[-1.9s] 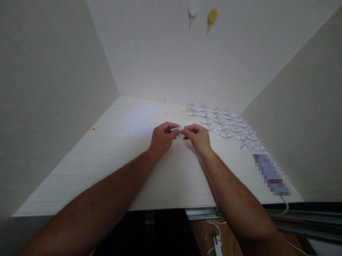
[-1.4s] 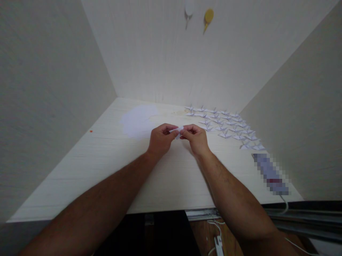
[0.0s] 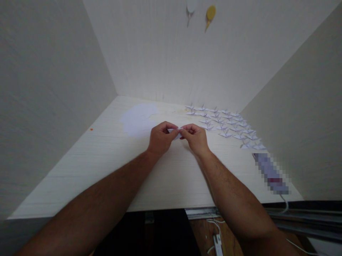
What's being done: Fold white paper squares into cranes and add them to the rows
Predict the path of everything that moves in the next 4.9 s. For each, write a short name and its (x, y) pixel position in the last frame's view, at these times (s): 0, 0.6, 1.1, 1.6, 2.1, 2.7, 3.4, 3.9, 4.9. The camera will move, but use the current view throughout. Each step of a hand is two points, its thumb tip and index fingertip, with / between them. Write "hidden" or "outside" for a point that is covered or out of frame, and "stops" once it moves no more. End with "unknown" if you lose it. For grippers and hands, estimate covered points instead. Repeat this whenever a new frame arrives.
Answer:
right hand: (179, 129)/(181, 130) (180, 131)/(182, 133) (179, 133)/(181, 135) (179, 133)/(181, 136) (179, 134)/(182, 137) (178, 134)/(183, 138) (182, 133)/(184, 137) (183, 133)/(187, 136) (182, 136)/(180, 132)

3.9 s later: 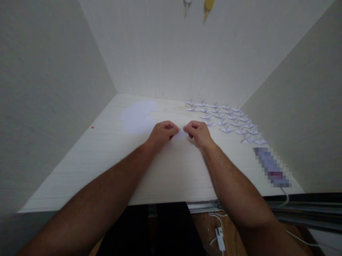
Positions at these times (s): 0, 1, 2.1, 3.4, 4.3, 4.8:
partly folded white paper: (181, 132) (176, 129) (179, 132) (181, 130) (181, 130) (177, 125)
left hand: (181, 130)/(177, 131) (178, 128)/(172, 125) (182, 135)/(178, 135) (183, 131)/(180, 132) (183, 130)/(179, 131) (179, 125)/(175, 126)
right hand: (183, 128)/(187, 132) (182, 132)/(180, 128) (183, 130)/(182, 131) (183, 128)/(183, 128) (184, 128)/(184, 129) (181, 130)/(182, 131)

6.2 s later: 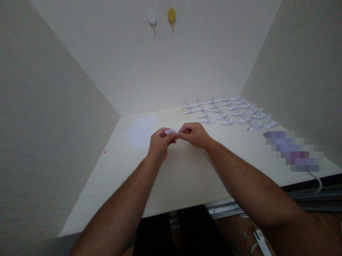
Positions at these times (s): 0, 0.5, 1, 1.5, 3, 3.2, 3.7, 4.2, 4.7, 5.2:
partly folded white paper: (172, 132) (172, 132) (171, 132) (173, 133) (177, 137) stops

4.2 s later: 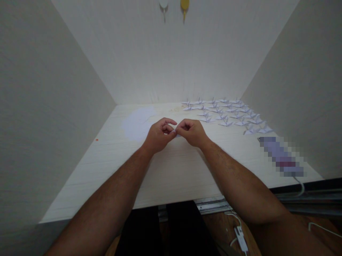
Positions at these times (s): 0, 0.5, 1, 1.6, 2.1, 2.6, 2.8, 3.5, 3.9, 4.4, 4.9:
left hand: (179, 134)/(176, 126) (174, 130)/(172, 123) (174, 132)/(174, 129) (174, 129)/(171, 134) (173, 127)/(167, 129) (174, 128)/(170, 130) (175, 129)/(173, 131) (179, 133)/(174, 133) (177, 130)/(174, 129) (175, 131)/(175, 128) (173, 131)/(174, 126)

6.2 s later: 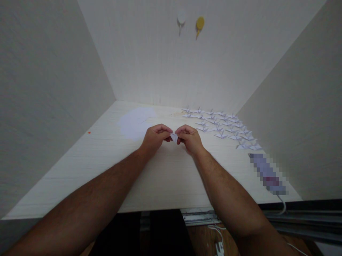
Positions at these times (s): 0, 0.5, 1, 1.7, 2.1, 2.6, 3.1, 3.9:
right hand: (177, 135)/(177, 133) (175, 132)/(175, 132) (173, 133)/(175, 133) (171, 134)/(174, 136) (171, 136)/(174, 140) (173, 135)/(176, 139) (170, 137)/(174, 142) (177, 133)/(178, 137)

